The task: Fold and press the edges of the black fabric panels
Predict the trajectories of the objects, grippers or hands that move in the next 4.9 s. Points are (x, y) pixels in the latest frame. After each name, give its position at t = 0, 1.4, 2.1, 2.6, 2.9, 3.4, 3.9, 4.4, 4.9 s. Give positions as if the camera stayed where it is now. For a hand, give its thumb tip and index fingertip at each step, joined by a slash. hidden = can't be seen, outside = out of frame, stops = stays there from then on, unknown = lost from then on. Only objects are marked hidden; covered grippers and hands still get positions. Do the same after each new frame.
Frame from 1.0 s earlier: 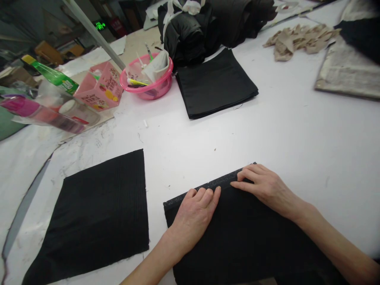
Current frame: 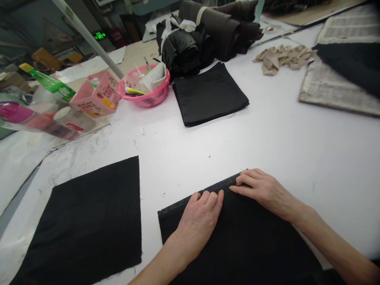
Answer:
black fabric panel with folded edge: (229, 236) (225, 232) (223, 230) (224, 232) (225, 232) (224, 231) stops
left hand: (210, 206)/(223, 192) (229, 200)/(238, 187) (231, 199)/(242, 183) (232, 199)/(242, 183) (235, 198)/(243, 183) (240, 195)/(248, 181) stops
right hand: (242, 189)/(232, 189) (255, 184)/(243, 182) (263, 178)/(254, 172) (261, 179)/(251, 180) (262, 180)/(250, 181) (262, 180)/(252, 178) (264, 180)/(253, 178) (267, 179)/(257, 175) (266, 181)/(256, 179)

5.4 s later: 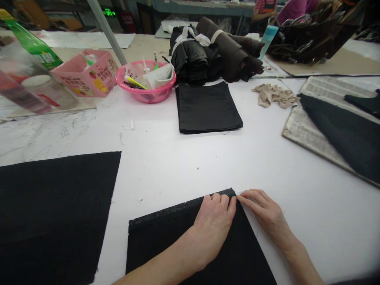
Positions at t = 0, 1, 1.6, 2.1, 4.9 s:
black fabric panel with folded edge: (196, 249) (200, 249) (201, 244) (204, 248) (156, 204)
left hand: (219, 231)/(234, 197) (220, 231)/(234, 198) (196, 240)/(204, 223) (172, 246)/(187, 232) unknown
right hand: (248, 204)/(238, 198) (247, 201)/(238, 194) (240, 204)/(234, 198) (232, 207)/(232, 209) unknown

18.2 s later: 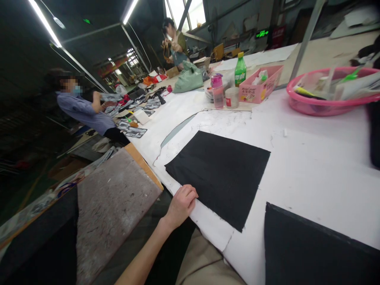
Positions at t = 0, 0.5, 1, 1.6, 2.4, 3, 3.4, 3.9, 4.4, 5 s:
black fabric panel with folded edge: (318, 255) (318, 255) (318, 255) (318, 255) (318, 255) outside outside outside outside outside
left hand: (192, 198)/(198, 198) (194, 201)/(200, 202) (245, 243)/(251, 239) outside outside outside (298, 210)/(294, 209) (299, 208)/(290, 207) (299, 206)/(291, 205) (306, 236)/(308, 229)

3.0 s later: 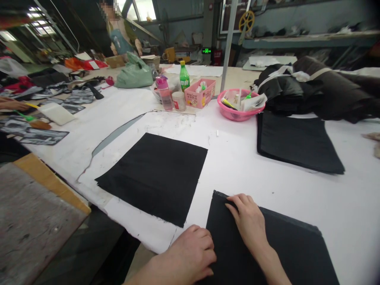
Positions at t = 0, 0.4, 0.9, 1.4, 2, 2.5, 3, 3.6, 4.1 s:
left hand: (215, 275)/(215, 261) (219, 193)/(218, 192) (221, 190)/(217, 192) (221, 189)/(217, 190) (224, 210)/(225, 204) (224, 208)/(222, 206) (224, 208)/(222, 206) (225, 203)/(223, 198) (219, 196)/(219, 198)
right hand: (228, 203)/(229, 202) (229, 203)/(230, 201) (231, 203)/(230, 204) (232, 207)/(231, 210) (232, 205)/(231, 203) (267, 219)/(271, 210) unknown

